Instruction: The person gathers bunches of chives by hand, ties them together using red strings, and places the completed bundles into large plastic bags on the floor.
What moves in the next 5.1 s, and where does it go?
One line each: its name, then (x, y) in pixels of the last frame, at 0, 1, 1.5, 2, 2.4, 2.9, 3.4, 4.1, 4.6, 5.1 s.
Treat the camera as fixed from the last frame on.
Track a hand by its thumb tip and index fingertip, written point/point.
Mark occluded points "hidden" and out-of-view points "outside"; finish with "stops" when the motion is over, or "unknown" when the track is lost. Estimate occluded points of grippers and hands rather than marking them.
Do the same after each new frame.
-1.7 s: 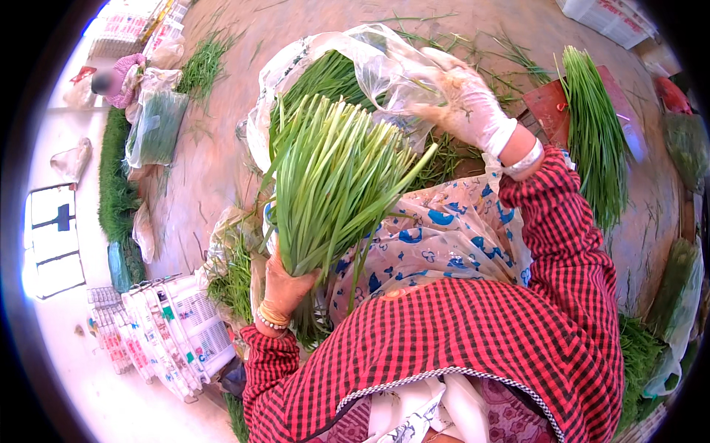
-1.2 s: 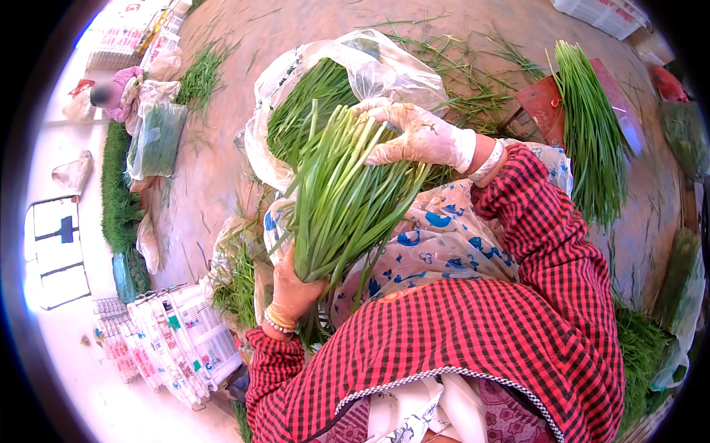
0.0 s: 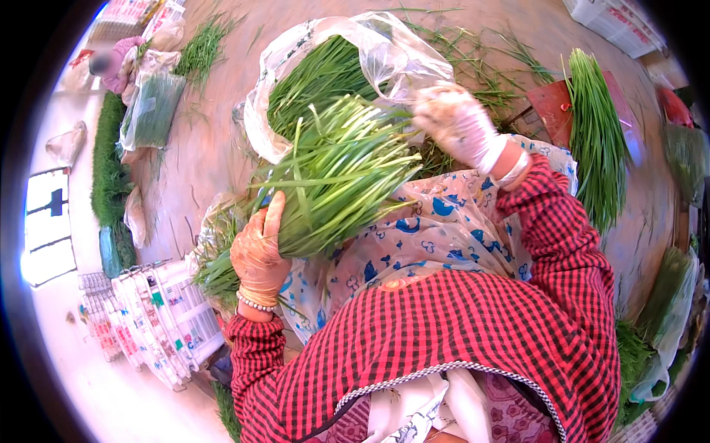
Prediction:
bunch of green chives: (322, 188) (321, 190) (322, 212) (335, 228) (345, 226) (333, 202) (340, 206) (325, 195) (338, 182) (310, 170)
left hand: (280, 237)/(279, 194) (285, 231)/(273, 200) (271, 244)/(280, 212) (286, 247)/(299, 214) (286, 245)/(300, 215) (284, 235)/(285, 203) (286, 238)/(292, 207) (290, 226)/(283, 191) (282, 217)/(279, 177) (267, 210)/(247, 187)
right hand: (417, 123)/(424, 117) (382, 159)/(373, 140) (452, 153)/(452, 133) (332, 176)/(326, 168) (436, 108)/(428, 120) (413, 149)/(409, 132) (455, 144)/(458, 141) (356, 162)/(359, 172) (439, 267)/(437, 267) (466, 165)/(464, 144)

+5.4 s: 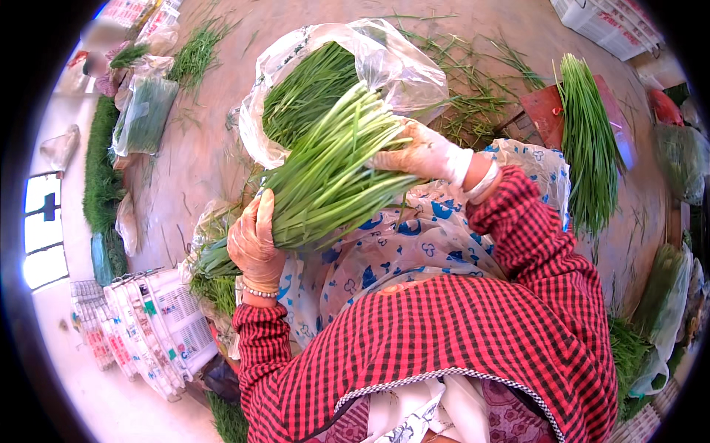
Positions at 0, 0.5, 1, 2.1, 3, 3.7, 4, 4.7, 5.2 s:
bunch of green chives: (327, 183) (329, 182) (317, 195) (309, 181) (308, 166) (322, 176) (333, 181) (339, 182) (343, 177)
left hand: (280, 218)/(266, 191) (281, 214)/(285, 182) (286, 220)/(289, 188) (289, 227)/(250, 200) (305, 246)/(326, 222) (310, 260)/(321, 249) (324, 268)/(322, 240) (336, 265)/(332, 234) (340, 263)/(337, 232)
right hand: (371, 161)/(356, 136) (402, 143)/(391, 139) (378, 168)/(368, 151) (450, 130)/(447, 141) (389, 137)/(373, 94) (457, 81)/(448, 78) (388, 126)/(372, 112) (405, 118)/(396, 99) (401, 148)/(388, 102)

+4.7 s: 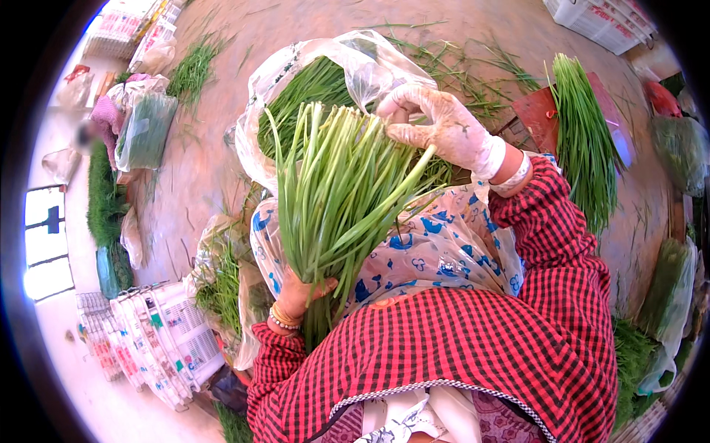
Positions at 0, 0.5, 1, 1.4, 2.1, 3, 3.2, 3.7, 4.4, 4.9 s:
bunch of green chives: (333, 199) (337, 194) (344, 195) (351, 197) (366, 204) (318, 115) (386, 90) (467, 104) (367, 201) (363, 220)
left hand: (333, 281)/(328, 251) (337, 279)/(333, 249) (340, 280)/(337, 252) (339, 280)/(335, 256) (346, 277)/(344, 261) (332, 191)/(307, 157) (396, 179)/(346, 122) (321, 154)/(341, 115) (334, 161)/(340, 112) (369, 188)/(392, 141)
right hand: (390, 136)/(381, 116) (387, 168)/(373, 120) (413, 139)/(403, 112) (451, 102)/(445, 78) (398, 138)/(397, 126) (366, 150)/(337, 119) (374, 127)/(359, 110) (473, 157)/(448, 115) (375, 253)/(402, 203) (363, 254)/(400, 233)

